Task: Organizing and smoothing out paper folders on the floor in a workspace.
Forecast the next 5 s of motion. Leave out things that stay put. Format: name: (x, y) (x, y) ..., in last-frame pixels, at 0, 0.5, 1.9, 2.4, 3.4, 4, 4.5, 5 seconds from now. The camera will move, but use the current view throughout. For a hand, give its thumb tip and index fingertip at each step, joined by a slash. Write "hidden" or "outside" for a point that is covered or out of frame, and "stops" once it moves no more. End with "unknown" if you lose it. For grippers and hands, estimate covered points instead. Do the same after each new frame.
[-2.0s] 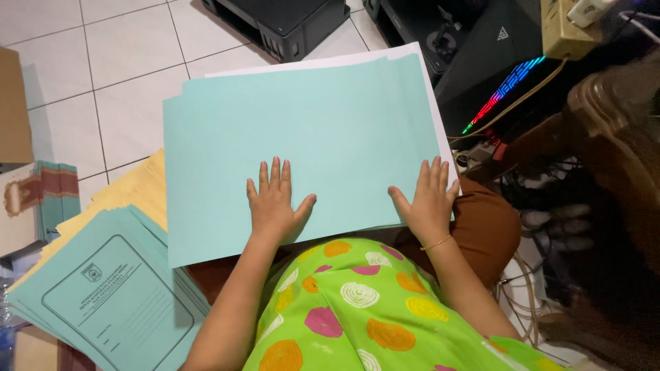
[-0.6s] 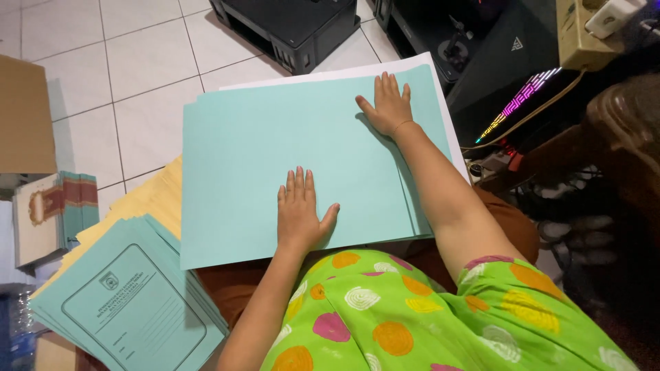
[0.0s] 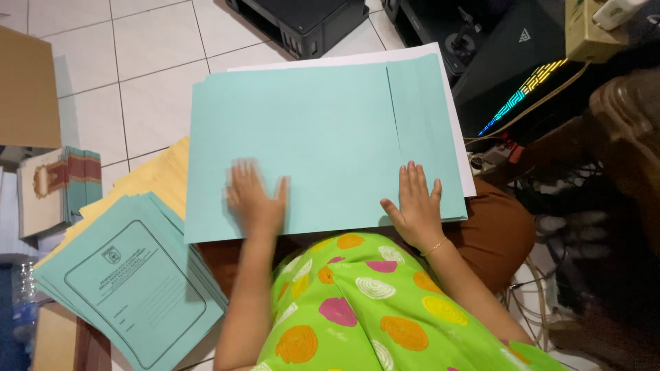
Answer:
teal paper folder: (297, 153) (271, 154) (330, 149) (326, 146) (329, 149) (325, 146) (329, 150) (323, 147)
left hand: (287, 179)/(249, 163) (160, 214)/(151, 209) (318, 161)/(289, 140) (317, 159)/(287, 137) (319, 162)/(290, 141) (309, 160)/(288, 140) (305, 163)/(288, 142) (323, 137)/(297, 117)
right hand: (381, 199)/(402, 168) (364, 186)/(379, 160) (302, 104)/(309, 83) (361, 152)/(373, 130) (339, 91)/(345, 74) (340, 208)/(329, 183) (327, 86)/(328, 68) (357, 182)/(352, 155)

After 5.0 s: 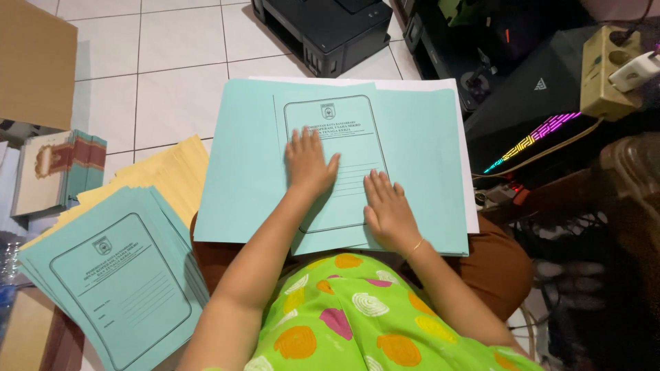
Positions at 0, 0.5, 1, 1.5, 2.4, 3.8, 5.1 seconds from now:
teal paper folder: (336, 165) (336, 163) (337, 167) (333, 163) (335, 166) (330, 170) (116, 277)
left hand: (338, 155)/(314, 133) (311, 116)/(284, 102) (343, 222)/(331, 192) (336, 113)/(324, 95) (350, 206)/(352, 180) (292, 234)/(279, 217) (154, 287)/(121, 279)
right hand: (366, 204)/(364, 178) (365, 204)/(364, 177) (365, 204)/(364, 177) (364, 204)/(362, 177) (364, 205)/(363, 178) (401, 206)/(408, 187) (246, 247)/(235, 241)

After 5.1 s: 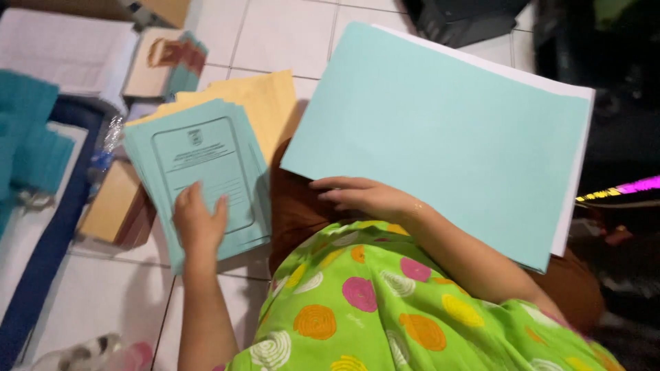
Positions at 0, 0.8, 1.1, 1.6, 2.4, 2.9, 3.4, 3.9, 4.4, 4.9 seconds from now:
teal paper folder: (202, 180) (222, 174) stops
teal paper folder: (433, 144) (443, 136) (433, 139) (443, 137) (422, 129) (416, 133) (408, 131) (416, 128) (405, 130) (411, 123)
left hand: (225, 201)/(200, 184) (435, 173)/(416, 133) (435, 173)/(417, 133) (435, 174)/(415, 133) (436, 172)/(417, 133) (433, 170)/(410, 132) (461, 98)/(434, 67) (435, 190)/(418, 150) (288, 151)/(266, 150) (325, 125)/(326, 118)
right hand: (331, 192)/(317, 183) (490, 195)/(520, 185) (509, 97)/(538, 95) (499, 195)/(531, 183) (486, 164)/(512, 151) (497, 126)/(526, 117) (487, 192)/(517, 177) (485, 191)/(515, 177) (481, 190)/(513, 177) (445, 185)/(469, 162)

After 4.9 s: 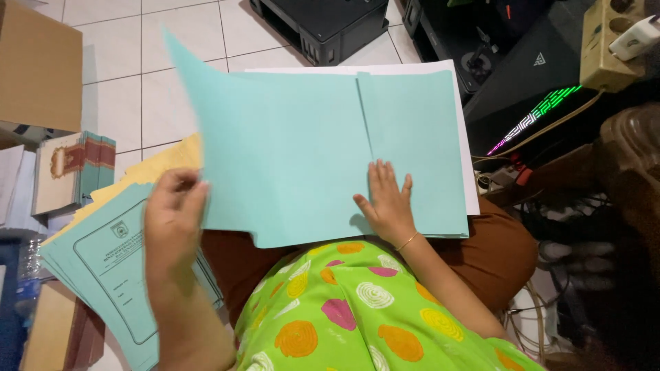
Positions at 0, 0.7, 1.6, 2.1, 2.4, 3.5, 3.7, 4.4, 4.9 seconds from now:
teal paper folder: (284, 157) (325, 159) (341, 161) (338, 157) (342, 158) (339, 156) (340, 161) (333, 156) (335, 154)
left hand: (202, 187)/(203, 178) (328, 179)/(301, 152) (334, 169)/(317, 147) (321, 164)/(315, 144) (320, 166)/(311, 146) (319, 164)/(311, 145) (324, 167)/(311, 145) (358, 131)/(338, 104) (315, 147)/(288, 128)
right hand: (353, 194)/(371, 165) (377, 167)/(389, 142) (368, 131)/(372, 114) (349, 208)/(343, 180) (329, 114)/(325, 94) (326, 150)/(322, 130) (337, 101)/(337, 84) (374, 191)/(373, 166) (374, 190)/(373, 166)

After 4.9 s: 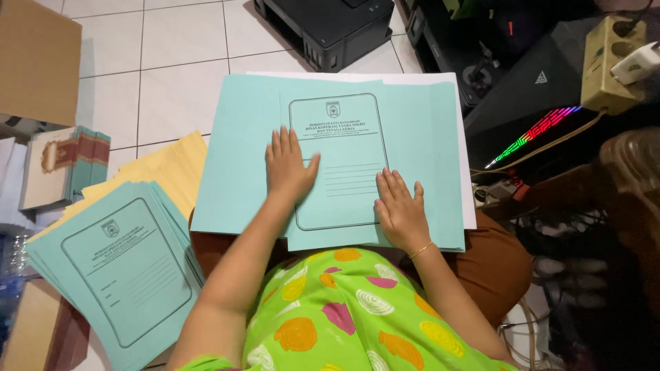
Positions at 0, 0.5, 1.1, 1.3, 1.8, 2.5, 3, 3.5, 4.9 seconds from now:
teal paper folder: (338, 163) (337, 164) (337, 163) (338, 164) (340, 163) (339, 163) (344, 159) (224, 179) (149, 251)
teal paper folder: (423, 149) (423, 149) (423, 149) (423, 149) (423, 149) (423, 149) (423, 149) (423, 149) (347, 152)
left hand: (319, 155)/(291, 134) (359, 204)/(353, 177) (313, 115)/(294, 98) (319, 158)/(297, 137) (365, 198)/(361, 169) (334, 196)/(315, 171) (295, 228)/(282, 218) (190, 266)/(184, 250) (356, 183)/(336, 149)
right hand: (376, 201)/(376, 176) (376, 200)/(375, 174) (376, 200)/(375, 175) (377, 202)/(376, 177) (377, 201)/(377, 176) (375, 202)/(376, 177) (409, 214)/(418, 199) (293, 218)/(284, 199) (419, 194)/(437, 175)

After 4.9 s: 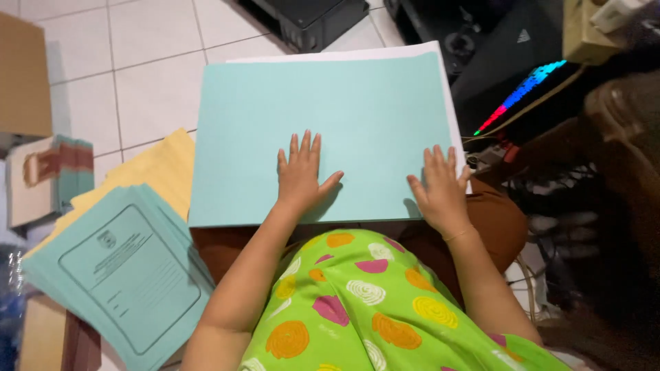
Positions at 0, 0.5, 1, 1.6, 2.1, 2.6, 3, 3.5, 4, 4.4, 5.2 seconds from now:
teal paper folder: (325, 142) (321, 139) (319, 144) (321, 141) (319, 140) (303, 144) (300, 146) (296, 147) (296, 147) (288, 150) (331, 132)
left hand: (342, 172)/(318, 138) (339, 173)/(308, 144) (337, 175)/(308, 145) (335, 109)/(303, 90) (336, 178)/(308, 149) (332, 190)/(305, 160) (332, 194)/(305, 165) (336, 169)/(305, 145) (332, 137)/(305, 114) (188, 217)/(168, 220) (349, 164)/(341, 141)
right hand: (409, 176)/(426, 153) (381, 138)/(408, 119) (381, 102)/(404, 86) (407, 180)/(443, 160) (405, 180)/(440, 145) (386, 170)/(405, 149) (363, 66)/(384, 53) (388, 188)/(412, 160) (386, 189)/(412, 160) (373, 182)/(395, 154) (413, 166)/(391, 154)

